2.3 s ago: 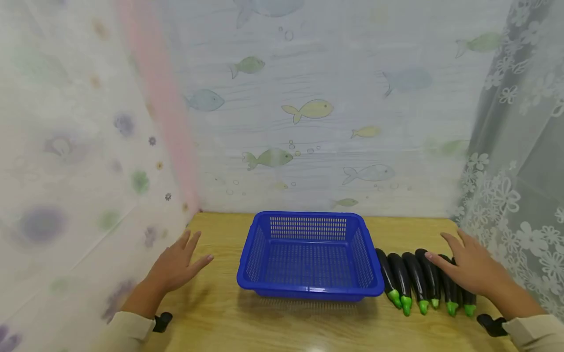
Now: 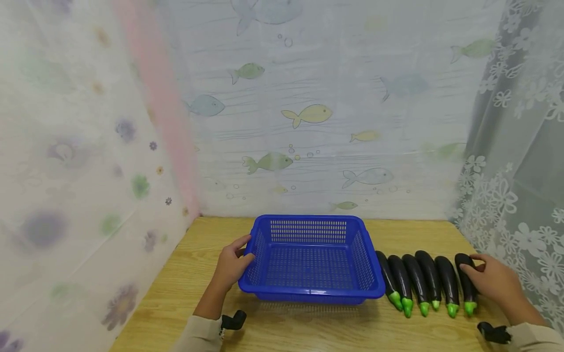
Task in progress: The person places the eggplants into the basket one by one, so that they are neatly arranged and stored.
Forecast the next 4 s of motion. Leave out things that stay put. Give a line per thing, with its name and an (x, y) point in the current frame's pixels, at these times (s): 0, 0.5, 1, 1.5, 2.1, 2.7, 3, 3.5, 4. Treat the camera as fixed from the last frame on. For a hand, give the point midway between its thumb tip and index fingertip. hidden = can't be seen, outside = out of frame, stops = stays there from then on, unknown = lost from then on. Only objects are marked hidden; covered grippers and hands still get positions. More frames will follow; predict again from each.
dark purple eggplant with green stem: (467, 281) (457, 268) (437, 257) (409, 244) (372, 237) (342, 241) (329, 246) (308, 251) (293, 260)
right hand: (463, 260) (455, 247) (436, 236) (405, 223) (368, 219) (338, 223) (326, 227) (305, 235) (291, 243)

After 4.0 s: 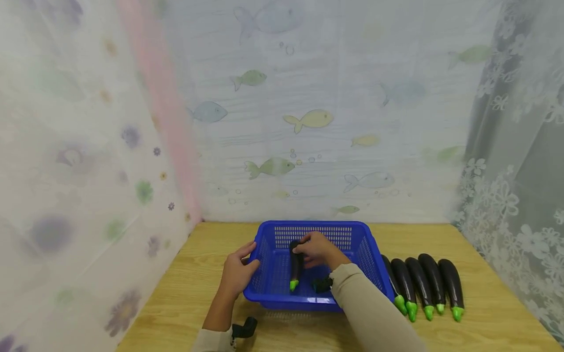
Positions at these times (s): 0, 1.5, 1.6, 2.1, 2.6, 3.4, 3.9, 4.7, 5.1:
dark purple eggplant with green stem: (296, 264) (277, 269) stops
right hand: (294, 247) (274, 256) (275, 256) (275, 256) (279, 249) (286, 237) (309, 235) (363, 233) (400, 239)

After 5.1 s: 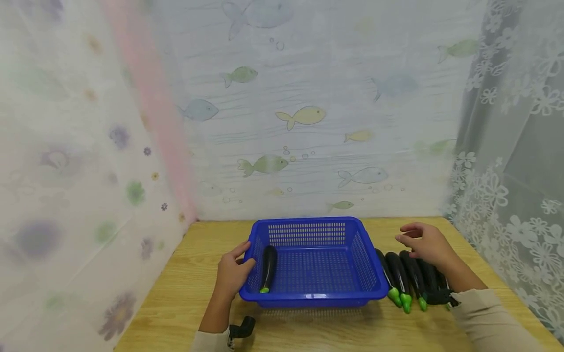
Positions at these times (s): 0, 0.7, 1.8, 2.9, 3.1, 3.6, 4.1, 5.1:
dark purple eggplant with green stem: (443, 282) (443, 282) (446, 275) (431, 257) (425, 253) (410, 247) (397, 243) (351, 243)
right hand: (393, 234) (436, 245) (440, 254) (429, 234) (423, 231) (407, 222) (392, 219) (349, 221)

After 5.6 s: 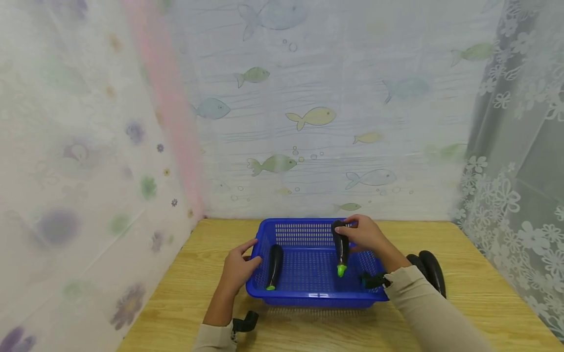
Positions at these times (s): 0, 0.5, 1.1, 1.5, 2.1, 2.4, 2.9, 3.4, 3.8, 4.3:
dark purple eggplant with green stem: (341, 247) (324, 251) (307, 259) (299, 263) (291, 266) stops
right hand: (337, 226) (320, 230) (304, 240) (297, 245) (291, 249) (290, 250) (290, 249) (291, 248) (292, 245) (294, 237)

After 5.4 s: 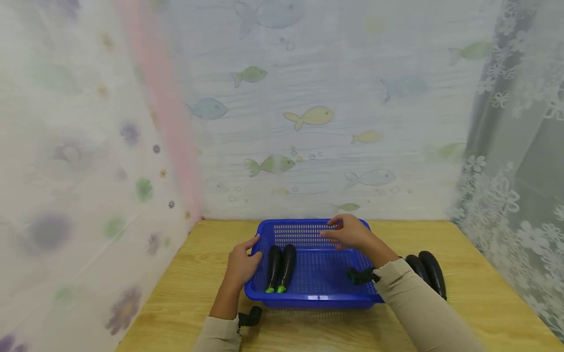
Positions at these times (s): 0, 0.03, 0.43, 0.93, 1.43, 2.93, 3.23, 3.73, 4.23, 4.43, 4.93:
dark purple eggplant with green stem: (434, 273) (434, 273) (434, 273) (434, 273) (434, 273) (435, 278) (436, 279) (437, 276) (436, 268) (432, 264) (424, 258)
right hand: (321, 229) (323, 229) (342, 226) (366, 227) (400, 233) (425, 252) (425, 254) (429, 250) (427, 243) (425, 240) (416, 234)

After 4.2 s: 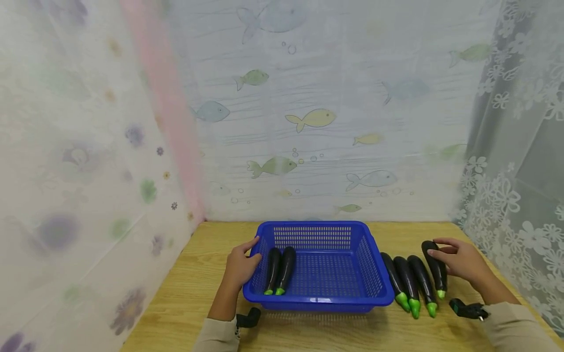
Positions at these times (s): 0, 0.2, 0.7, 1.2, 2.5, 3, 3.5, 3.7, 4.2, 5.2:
dark purple eggplant with green stem: (436, 268) (433, 264) (424, 257) (411, 249) (363, 242) (342, 246) (331, 251) (328, 254) (317, 258) (303, 267)
right hand: (429, 244) (427, 241) (417, 235) (403, 227) (356, 221) (336, 228) (327, 234) (323, 236) (313, 240) (301, 249)

